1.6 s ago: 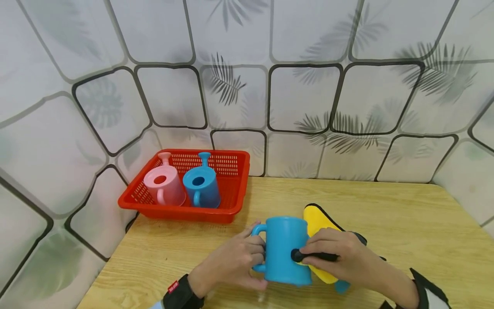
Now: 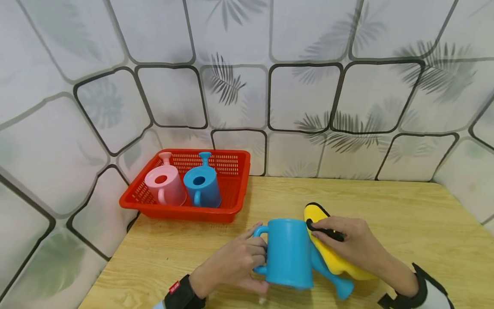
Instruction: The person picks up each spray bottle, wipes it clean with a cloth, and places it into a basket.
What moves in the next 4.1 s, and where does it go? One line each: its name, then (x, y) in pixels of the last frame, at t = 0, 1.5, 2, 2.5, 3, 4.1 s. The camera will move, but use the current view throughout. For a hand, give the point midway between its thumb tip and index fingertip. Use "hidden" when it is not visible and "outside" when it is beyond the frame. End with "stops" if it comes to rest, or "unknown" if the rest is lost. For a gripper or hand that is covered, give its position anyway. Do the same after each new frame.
blue plastic watering can: (289, 252) (280, 247) (282, 252) (279, 249) (275, 249) (272, 247)
yellow and black cloth: (333, 254) (332, 238) (332, 255) (332, 260) (331, 241) (331, 243)
left hand: (265, 279) (257, 266) (258, 270) (256, 268) (252, 268) (249, 265)
right hand: (312, 233) (307, 272) (315, 234) (313, 245) (314, 269) (323, 285)

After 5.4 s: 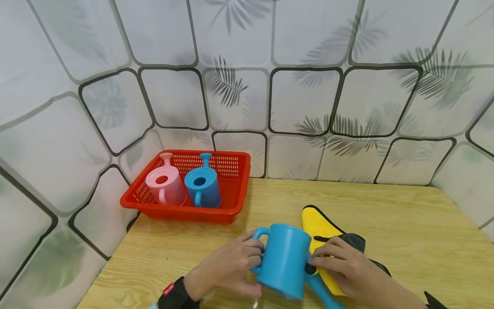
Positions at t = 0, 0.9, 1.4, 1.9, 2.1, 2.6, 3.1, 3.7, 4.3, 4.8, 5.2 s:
blue plastic watering can: (285, 261) (277, 252) (272, 249) (272, 248) (273, 250) (275, 237) (248, 186) (221, 174) (221, 179) (222, 186) (221, 186)
yellow and black cloth: (330, 239) (332, 242) (332, 246) (332, 245) (332, 245) (341, 254) (341, 261) stops
blue plastic watering can: (203, 187) (203, 187) (203, 187) (203, 187) (203, 187) (203, 187) (203, 187) (203, 187) (191, 183) (193, 179) (193, 176)
left hand: (263, 276) (255, 269) (249, 266) (249, 265) (251, 266) (254, 260) (243, 214) (226, 196) (221, 194) (219, 198) (217, 198)
right hand: (314, 265) (314, 273) (316, 287) (317, 285) (319, 285) (332, 238) (343, 251) (344, 261) stops

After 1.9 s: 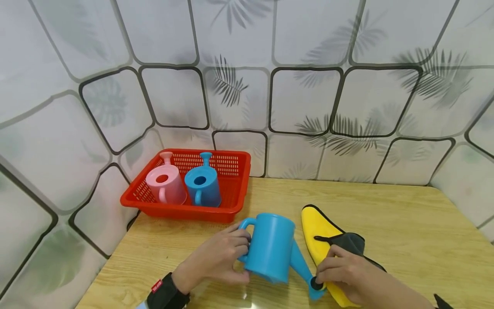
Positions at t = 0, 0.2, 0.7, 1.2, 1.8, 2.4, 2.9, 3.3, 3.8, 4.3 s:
blue plastic watering can: (272, 247) (273, 249) (275, 236) (249, 185) (221, 173) (221, 179) (222, 185) stops
yellow and black cloth: (332, 245) (332, 244) (341, 253) (341, 260) stops
blue plastic watering can: (203, 186) (203, 186) (203, 186) (203, 186) (203, 186) (192, 182) (193, 178) (194, 175) stops
left hand: (249, 264) (251, 265) (255, 259) (243, 213) (226, 196) (221, 193) (219, 197) (217, 197) (212, 185) (206, 187)
right hand: (317, 284) (319, 284) (332, 238) (342, 251) (343, 260) (343, 261) (341, 262) (341, 262) (341, 262) (344, 265)

